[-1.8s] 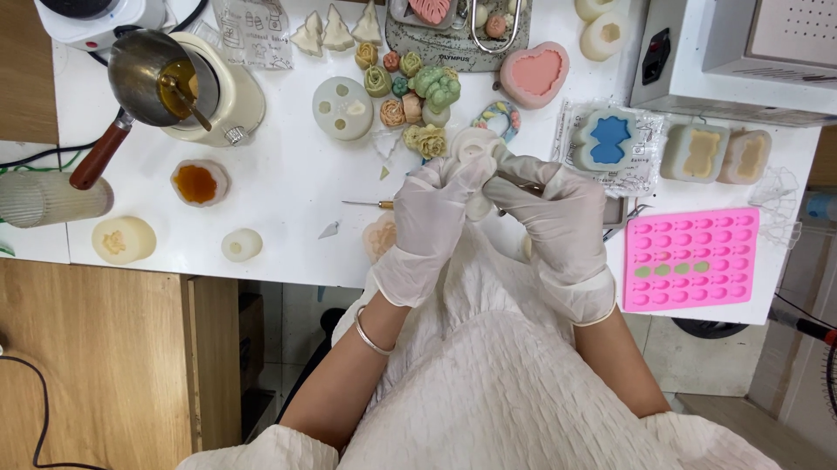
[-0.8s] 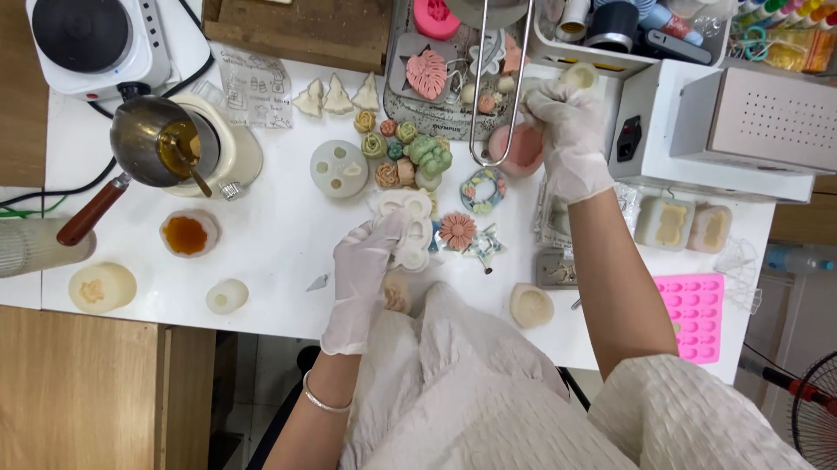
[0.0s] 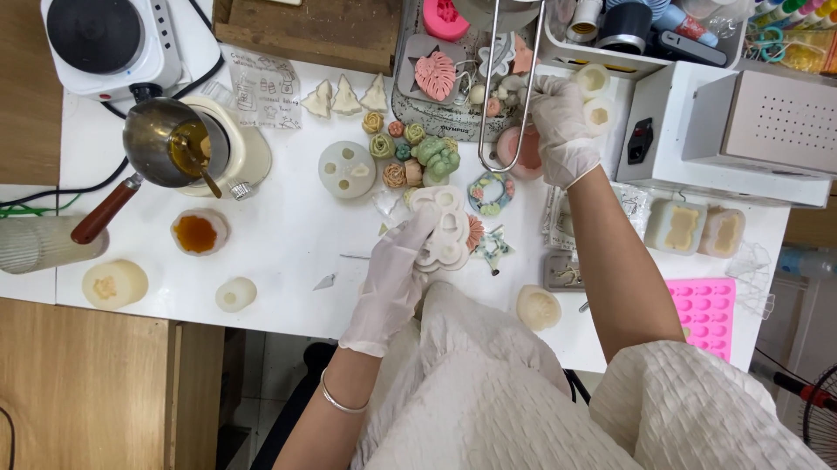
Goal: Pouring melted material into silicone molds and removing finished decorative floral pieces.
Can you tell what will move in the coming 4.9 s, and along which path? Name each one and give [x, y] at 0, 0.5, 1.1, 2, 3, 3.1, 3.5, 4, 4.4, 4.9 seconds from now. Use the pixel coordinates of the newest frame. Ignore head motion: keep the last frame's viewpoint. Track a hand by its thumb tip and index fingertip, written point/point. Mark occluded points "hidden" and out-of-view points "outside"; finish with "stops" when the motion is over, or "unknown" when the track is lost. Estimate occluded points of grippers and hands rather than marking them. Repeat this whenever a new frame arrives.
white multi-cavity silicone mold: [439, 227] [328, 240] [264, 304] [297, 298] outside outside outside outside [145, 429] [280, 331]
ribbed translucent cup: [47, 243] [47, 243] [47, 243] [47, 243] [47, 243] [47, 243] [56, 302] outside [205, 353] [338, 260]
left hand: [426, 209]/[447, 209] [305, 234]/[330, 226] [240, 301]/[264, 288] [271, 291]/[295, 277] outside outside outside outside [120, 433]/[139, 442] [248, 328]/[273, 311]
right hand: [518, 92]/[510, 85] [466, 173]/[448, 171] [384, 201]/[367, 195] [571, 247]/[553, 233] outside outside [17, 315]/outside outside [203, 399]/[140, 336] [333, 285]/[318, 238]

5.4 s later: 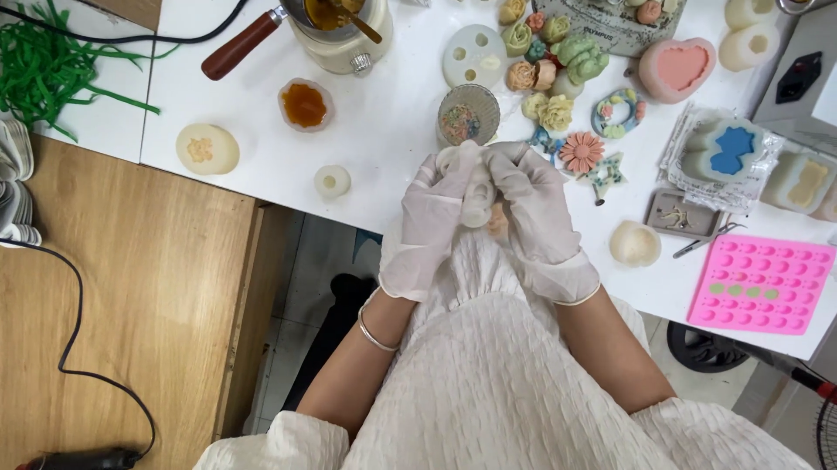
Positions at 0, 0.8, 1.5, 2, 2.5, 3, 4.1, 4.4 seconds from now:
white multi-cavity silicone mold: [471, 183] [465, 180] [447, 185] [424, 149] [460, 139] [473, 137] [463, 117] [463, 113]
left hand: [470, 155]/[473, 155] [459, 143]/[471, 149] [449, 143]/[461, 163] [386, 120]/[418, 121] [420, 125]/[450, 103] [464, 137]/[464, 99] [449, 132]/[451, 112] [451, 127]/[453, 108]
right hand: [500, 158]/[484, 160] [494, 152]/[521, 104] [458, 171]/[464, 155] [649, 34]/[639, 36] outside [745, 18]/[724, 25] [490, 159]/[511, 129] [490, 149]/[506, 125]

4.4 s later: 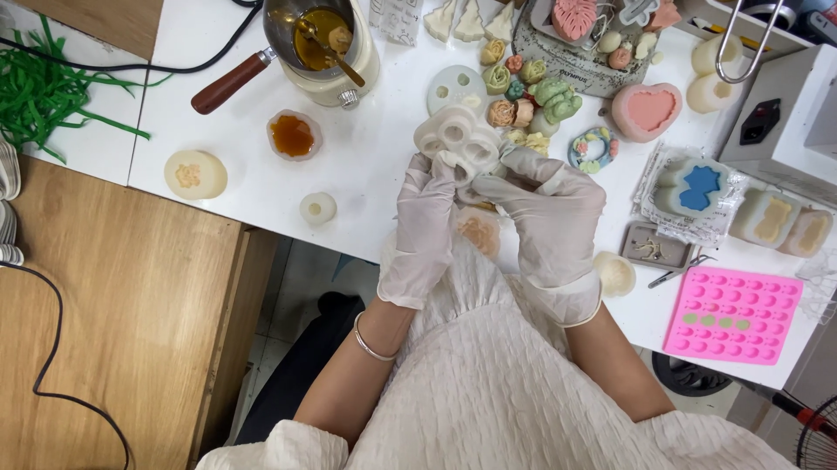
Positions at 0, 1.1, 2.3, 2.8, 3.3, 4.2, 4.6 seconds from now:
white multi-cavity silicone mold: [459, 146] [443, 149] [408, 146] [415, 148] [425, 141] [394, 141] [420, 200]
small white molded flower: hidden [484, 144] [453, 130] [465, 132] [474, 132] [483, 137] [474, 160]
left hand: [448, 159]/[450, 140] [462, 150]/[462, 133] [433, 140]/[410, 120] [437, 141]/[420, 125] [451, 143]/[442, 125] [432, 140]/[389, 117] [379, 116]/[422, 134]
right hand: [485, 182]/[499, 159] [496, 145]/[483, 138] [486, 134]/[487, 128] [455, 149]/[483, 128] [473, 150]/[503, 131] [497, 144]/[487, 115] [484, 159]/[474, 141]

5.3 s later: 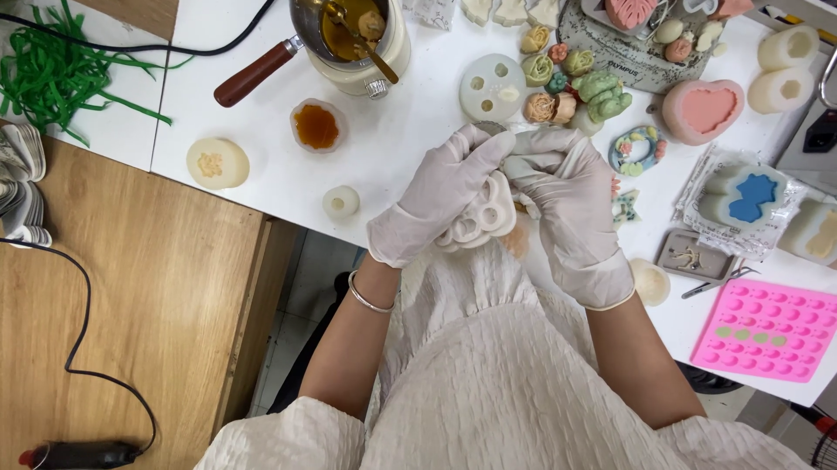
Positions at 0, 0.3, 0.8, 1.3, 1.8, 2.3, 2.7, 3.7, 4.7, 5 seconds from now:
white multi-cavity silicone mold: [479, 213] [475, 209] [488, 214] [458, 214] [503, 166] [502, 134] [455, 146] [452, 149] [444, 131] [472, 126]
small white molded flower: [504, 163] [514, 162] [511, 158] [600, 116] hidden hidden hidden hidden hidden hidden
left hand: [507, 140]/[503, 156] [492, 130]/[499, 140] [506, 146]/[507, 156] [467, 168]/[472, 146] [486, 129]/[494, 119] [473, 127]/[472, 107] [452, 120]/[462, 112] [460, 105]/[455, 90] [440, 109]/[446, 103] [467, 124]/[478, 102]
right hand: [513, 163]/[530, 146] [524, 158]/[528, 142] [517, 159]/[514, 144] [607, 116]/[604, 109] outside [561, 137]/[560, 125] [477, 165]/[472, 136] [450, 140]/[463, 149] [496, 127]/[489, 117] [479, 141]/[472, 126]

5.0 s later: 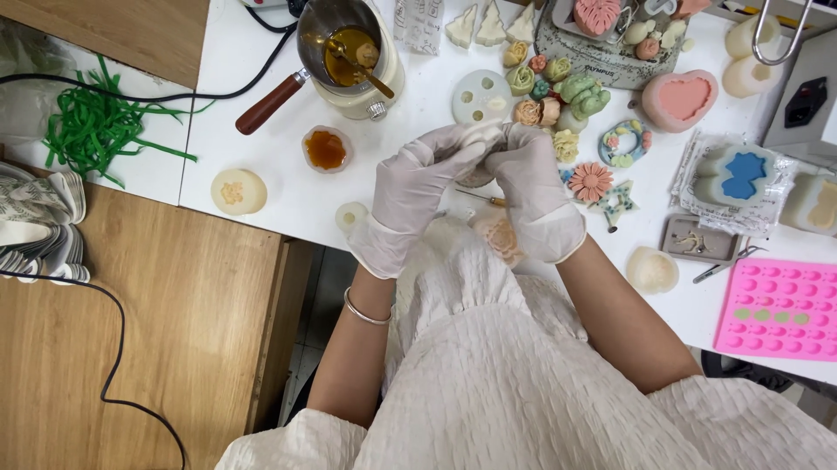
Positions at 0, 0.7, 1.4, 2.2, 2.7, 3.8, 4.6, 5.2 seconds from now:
white multi-cavity silicone mold: [476, 146] [489, 109] [470, 142] [589, 257] stops
gold stirring spoon: [369, 76] [369, 76] [369, 76] [369, 76] [378, 90] [324, 30] [306, 72] [317, 55]
left hand: [472, 143]/[479, 124] [433, 142]/[423, 119] [488, 158]/[442, 105] [412, 234]/[382, 207] [303, 137]/[251, 98] [312, 116]/[320, 142] [320, 121]/[323, 135] [318, 126]/[322, 133]
right hand: [483, 160]/[475, 147] [488, 150]/[497, 107] [491, 166]/[490, 164] [621, 267]/[647, 245] [383, 108]/[403, 72] [343, 30]/[343, 32] [337, 64]/[332, 66] [340, 66]/[342, 59]

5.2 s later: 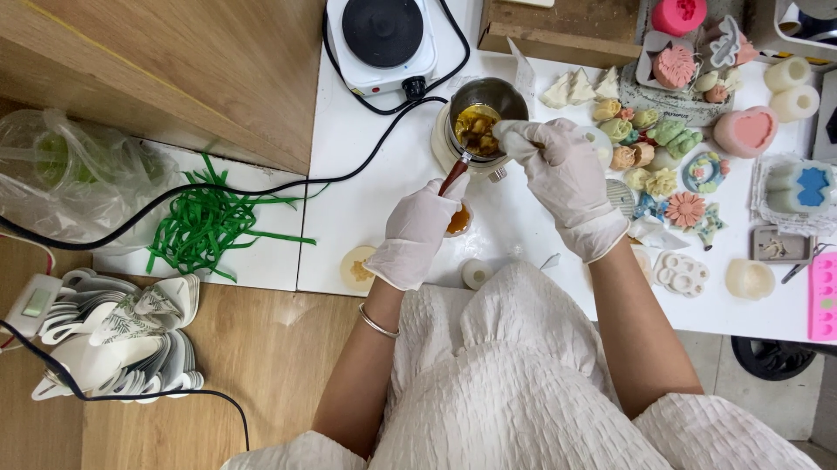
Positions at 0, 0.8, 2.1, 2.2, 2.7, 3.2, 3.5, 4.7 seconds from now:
gold stirring spoon: [487, 136] [495, 132] [506, 135] [495, 148] [491, 139] [491, 127] [496, 141] [516, 143]
right hand: [510, 143]/[506, 137] [516, 146]/[520, 142] [547, 135]/[536, 134] [537, 142]/[528, 145] [521, 133]/[520, 137] [523, 141]/[507, 133] [535, 142]/[529, 139] [556, 140]/[545, 136]

